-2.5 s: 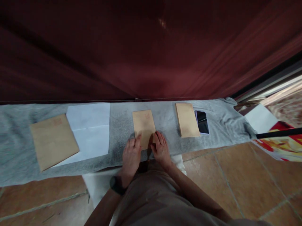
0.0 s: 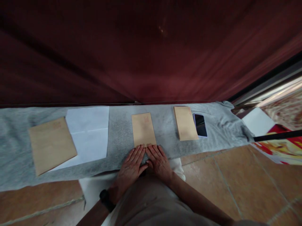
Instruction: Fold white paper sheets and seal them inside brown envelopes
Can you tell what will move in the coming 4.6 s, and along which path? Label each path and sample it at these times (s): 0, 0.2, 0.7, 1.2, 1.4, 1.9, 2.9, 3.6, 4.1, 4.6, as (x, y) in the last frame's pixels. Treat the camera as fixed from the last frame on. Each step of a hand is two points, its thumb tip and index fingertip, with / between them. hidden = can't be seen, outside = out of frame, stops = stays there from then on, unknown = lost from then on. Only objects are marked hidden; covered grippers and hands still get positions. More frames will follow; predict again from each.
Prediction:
left hand: (147, 165)/(146, 150) (145, 165)/(143, 149) (138, 152)/(136, 144) (138, 149)/(135, 140) (144, 155)/(150, 145) (149, 165)/(150, 150) (137, 154)/(137, 146) (139, 149)/(136, 140) (139, 149)/(139, 139) (153, 159)/(155, 147)
right hand: (148, 161)/(146, 149) (154, 160)/(151, 149) (154, 157)/(152, 148) (154, 157)/(150, 147) (149, 160)/(146, 151) (151, 161)/(148, 151) (153, 160)/(149, 150) (151, 158)/(148, 148) (148, 144)/(147, 135) (149, 133)/(147, 125)

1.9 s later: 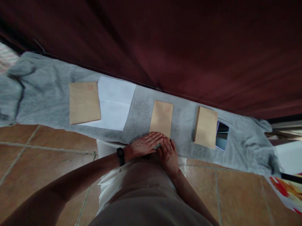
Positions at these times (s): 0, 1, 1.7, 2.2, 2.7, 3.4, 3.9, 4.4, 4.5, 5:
left hand: (157, 151)/(163, 139) (149, 138)/(151, 131) (152, 134)/(152, 125) (152, 135)/(155, 125) (162, 148)/(167, 138) stops
right hand: (160, 149)/(160, 139) (163, 149)/(161, 139) (161, 146)/(160, 137) (162, 133)/(163, 124) (165, 123)/(165, 115) (164, 115)/(168, 107) (165, 127)/(168, 117) (155, 126)/(152, 119) (155, 124)/(151, 118) (155, 117)/(153, 110)

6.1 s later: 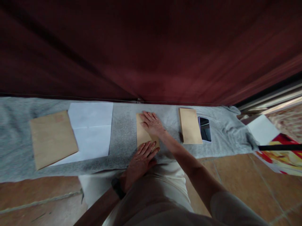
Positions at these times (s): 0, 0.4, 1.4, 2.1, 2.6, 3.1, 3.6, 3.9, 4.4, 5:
brown envelope: (147, 131) (147, 130) (147, 131) (151, 123) stops
left hand: (156, 161)/(159, 149) (156, 162)/(159, 149) (142, 150)/(141, 141) (146, 143)/(142, 132) (145, 141)/(143, 129) (145, 142)/(145, 133) (147, 152)/(153, 146) (147, 152)/(154, 146) (144, 147)/(147, 141) (147, 141)/(142, 133)
right hand: (142, 124)/(141, 116) (145, 129)/(143, 122) (159, 148)/(159, 144) (160, 140)/(163, 136) (160, 140)/(161, 136) (154, 152)/(150, 143) (153, 155)/(150, 145) (158, 154)/(156, 144) (160, 153)/(157, 143) (158, 150)/(156, 141)

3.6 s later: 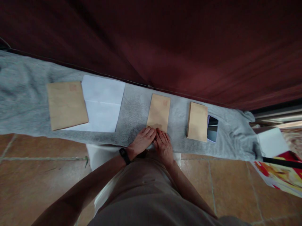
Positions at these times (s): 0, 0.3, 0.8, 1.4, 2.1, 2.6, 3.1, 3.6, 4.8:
brown envelope: (159, 113) (159, 113) (159, 112) (159, 112) (167, 109) (158, 116) (166, 114) (200, 119) (198, 121)
left hand: (150, 137)/(157, 133) (150, 137)/(157, 133) (149, 132)/(152, 127) (152, 127)/(149, 119) (159, 128)/(156, 122) (158, 134)/(154, 124) (164, 132)/(158, 121) (195, 134)/(191, 122) (192, 129)/(189, 121)
right hand: (156, 142)/(154, 131) (161, 142)/(160, 131) (162, 141)/(161, 131) (161, 138)/(160, 129) (170, 128)/(167, 128) (170, 129)/(167, 132) (179, 131)/(176, 132) (210, 138)/(206, 136) (208, 139)/(202, 137)

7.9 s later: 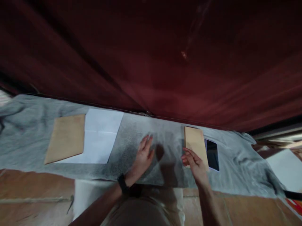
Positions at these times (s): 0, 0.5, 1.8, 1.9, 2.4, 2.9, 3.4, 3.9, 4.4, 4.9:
white paper sheet: (99, 134) (95, 135) (144, 142) (144, 143) stops
left hand: (151, 150)/(152, 138) (108, 151)/(109, 144) (127, 149)/(127, 139) (127, 149)/(128, 140) (127, 152)/(128, 143) (141, 146)/(141, 136) (140, 138)/(139, 128) stops
right hand: (187, 153)/(183, 150) (152, 159)/(152, 149) (162, 144)/(163, 137) (163, 144)/(163, 137) (160, 147)/(161, 140) (144, 148)/(146, 138) (151, 146)/(154, 137) (145, 133)/(148, 126) (156, 128)/(160, 122) (149, 152)/(153, 142)

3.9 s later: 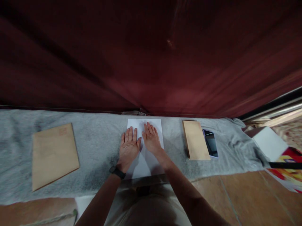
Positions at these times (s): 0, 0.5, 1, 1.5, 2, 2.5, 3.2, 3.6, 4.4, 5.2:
left hand: (139, 139)/(136, 129) (140, 139)/(136, 129) (140, 139)/(136, 129) (149, 165)/(149, 152) (146, 153)/(146, 141) (149, 133)/(145, 123) (143, 130)/(143, 122) (139, 134)/(135, 124) (142, 155)/(142, 143) (137, 174)/(147, 163)
right hand: (145, 133)/(146, 125) (154, 126)/(158, 119) (151, 152)/(154, 141) (153, 153)/(156, 142) (153, 154)/(155, 142) (153, 154)/(155, 143) (149, 128)/(149, 121) (149, 127)/(151, 120) (151, 163)/(151, 151) (155, 177)/(153, 161)

